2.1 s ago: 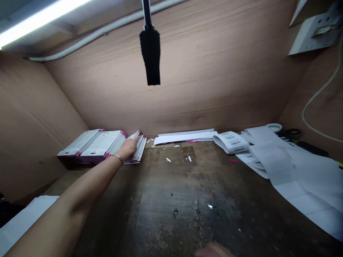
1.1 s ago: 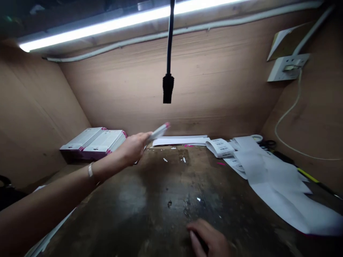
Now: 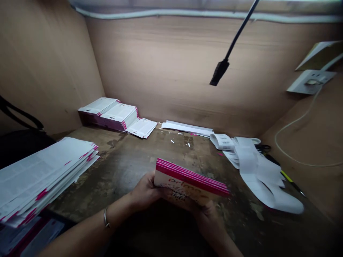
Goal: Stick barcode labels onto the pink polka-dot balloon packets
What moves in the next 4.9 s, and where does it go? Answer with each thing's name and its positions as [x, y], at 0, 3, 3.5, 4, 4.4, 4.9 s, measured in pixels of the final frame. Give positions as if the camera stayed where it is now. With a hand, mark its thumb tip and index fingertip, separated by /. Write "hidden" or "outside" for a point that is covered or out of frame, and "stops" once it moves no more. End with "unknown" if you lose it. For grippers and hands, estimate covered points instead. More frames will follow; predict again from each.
bundle of pink polka-dot balloon packets: [188, 189] [170, 189] [170, 191] stops
white paper band strip: hidden hidden [185, 181] [183, 180] [176, 176] [209, 193]
left hand: [174, 192]/[177, 183] [167, 178]/[167, 177] [167, 179]/[167, 177] [157, 166]/[168, 173] [156, 165]/[167, 172] [164, 172]/[166, 176]

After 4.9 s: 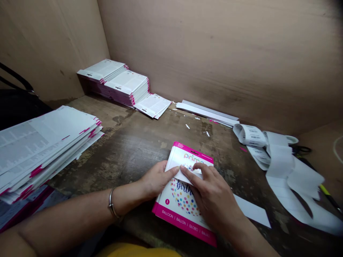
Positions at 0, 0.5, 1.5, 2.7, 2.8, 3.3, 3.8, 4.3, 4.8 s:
white paper band strip: [247, 208] [212, 165] hidden [205, 188] [204, 194] [200, 180] [190, 184] [194, 191] [208, 200]
left hand: [184, 167]/[182, 169] [185, 171]/[181, 168] [184, 178]/[179, 169] [179, 164]/[181, 170] [175, 160]/[182, 167] [173, 159]/[180, 169] [174, 159]/[180, 167] [186, 177]/[181, 169] [188, 179]/[183, 169]
right hand: [192, 182]/[182, 167] [213, 176]/[212, 162] unknown

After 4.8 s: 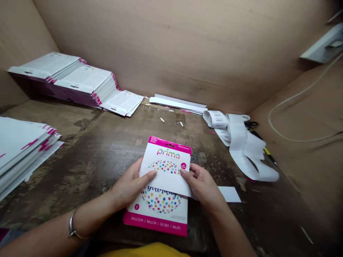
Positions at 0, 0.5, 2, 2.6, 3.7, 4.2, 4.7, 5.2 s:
bundle of pink polka-dot balloon packets: [162, 185] [162, 183] [163, 179] [177, 182] [167, 179] [165, 172] [164, 174] [163, 173]
white paper band strip: [180, 185] [188, 186] [165, 175] [176, 171] [167, 174] [160, 172] [159, 171] [157, 170]
right hand: [182, 169]/[179, 167] [194, 162]/[199, 151] [181, 177]/[172, 168] [189, 180]/[179, 171] [184, 184]/[183, 175] [146, 203]/[151, 173] [159, 210]/[161, 177] [144, 217]/[150, 176]

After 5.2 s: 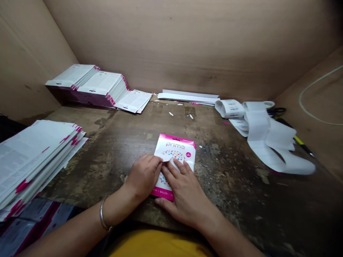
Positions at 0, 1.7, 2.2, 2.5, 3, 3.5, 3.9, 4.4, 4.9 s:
bundle of pink polka-dot balloon packets: [174, 164] [174, 158] [176, 164] [177, 169] [174, 168] [172, 168] [172, 167] [172, 169] [174, 172]
white paper band strip: [168, 161] [174, 163] [177, 165] [180, 167] [173, 165] [168, 167] [169, 167] [171, 165] [166, 179]
white barcode label: hidden hidden hidden outside [176, 156] [171, 162] [169, 163] [171, 162] [162, 178]

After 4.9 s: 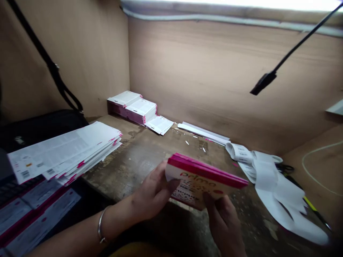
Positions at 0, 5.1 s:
left hand: [179, 182]/[180, 165] [161, 113]/[158, 111]

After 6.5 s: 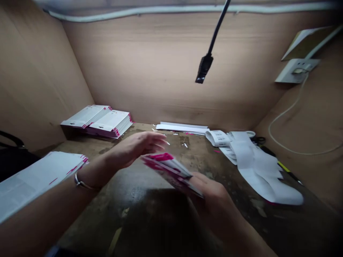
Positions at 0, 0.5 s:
bundle of pink polka-dot balloon packets: [171, 173] [180, 187]
left hand: [148, 146]/[166, 146] [162, 183]/[159, 169]
right hand: [189, 191]/[180, 190] [193, 198]/[196, 182]

